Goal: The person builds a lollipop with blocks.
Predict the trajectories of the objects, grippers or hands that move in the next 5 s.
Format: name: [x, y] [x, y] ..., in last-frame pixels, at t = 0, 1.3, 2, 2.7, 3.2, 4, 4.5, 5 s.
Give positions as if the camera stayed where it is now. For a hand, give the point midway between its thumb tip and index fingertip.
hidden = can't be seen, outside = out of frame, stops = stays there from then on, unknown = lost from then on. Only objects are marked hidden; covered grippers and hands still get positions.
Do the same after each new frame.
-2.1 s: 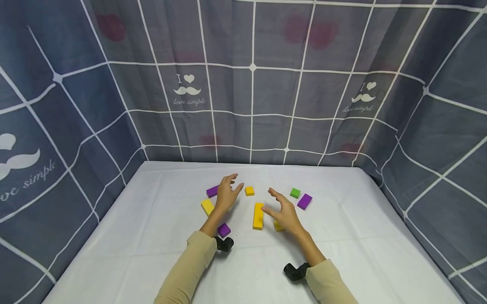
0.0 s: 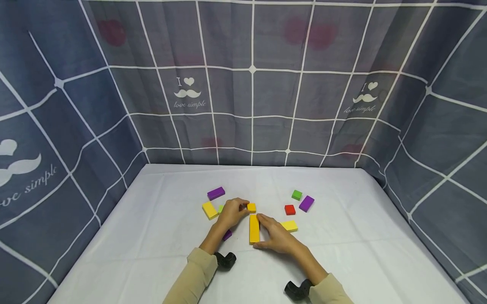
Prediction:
left hand: [247, 209] [250, 208] [250, 209] [251, 210] [251, 210] [251, 209] [231, 199] [208, 214]

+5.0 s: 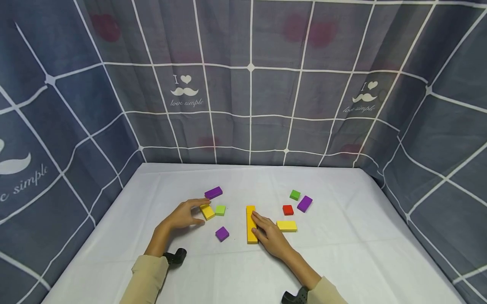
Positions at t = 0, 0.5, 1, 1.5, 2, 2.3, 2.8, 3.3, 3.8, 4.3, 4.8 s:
yellow rectangular block: [207, 211] [202, 214] [206, 200] [245, 193] [248, 201] stops
left hand: [205, 214] [196, 214] [199, 204] [239, 195] [242, 203] [243, 203] [244, 204] [245, 204] [240, 200] [225, 218] [221, 237]

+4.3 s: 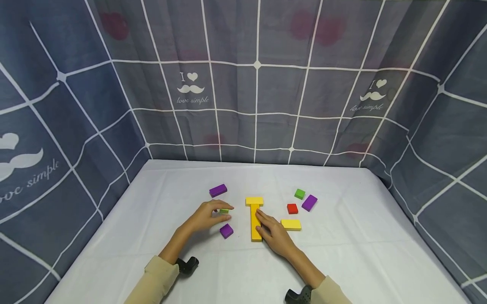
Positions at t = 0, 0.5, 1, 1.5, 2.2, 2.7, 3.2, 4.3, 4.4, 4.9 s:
small purple square block: [227, 231] [226, 231] [236, 210] [250, 186] [249, 191] [256, 192] stops
left hand: [229, 216] [225, 234] [234, 213] [249, 187] [247, 189] [254, 191] [256, 192] [230, 199] [227, 204] [227, 206]

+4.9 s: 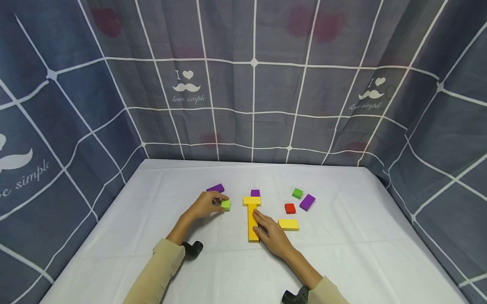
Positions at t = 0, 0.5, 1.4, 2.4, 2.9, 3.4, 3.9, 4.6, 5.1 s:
light green square block: [225, 204] [242, 189] [243, 192] [247, 192] stops
left hand: [224, 207] [242, 190] [239, 191] [243, 192] [243, 192] [227, 183] [214, 193] stops

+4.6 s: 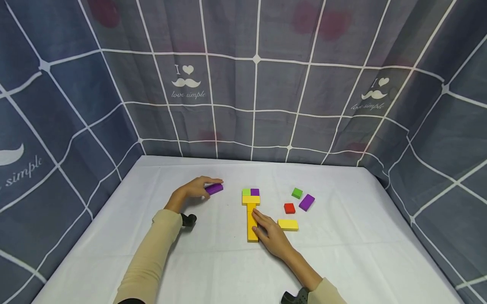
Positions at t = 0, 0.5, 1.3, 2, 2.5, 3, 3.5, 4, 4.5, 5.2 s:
purple rectangular block: [214, 188] [213, 189] [226, 188] [229, 191] [236, 187] stops
left hand: [212, 191] [213, 192] [228, 190] [227, 192] [233, 188] stops

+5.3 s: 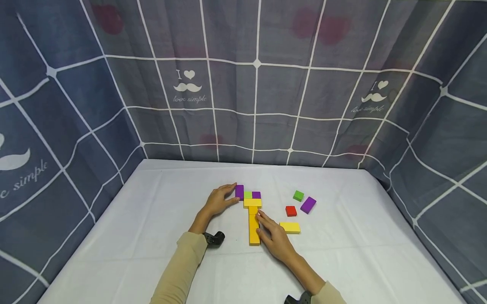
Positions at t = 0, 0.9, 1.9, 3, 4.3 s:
red square block: [291, 211] [290, 209] [284, 201] [251, 185] [246, 188]
right hand: [255, 225] [289, 206] [284, 202] [249, 184] [246, 189]

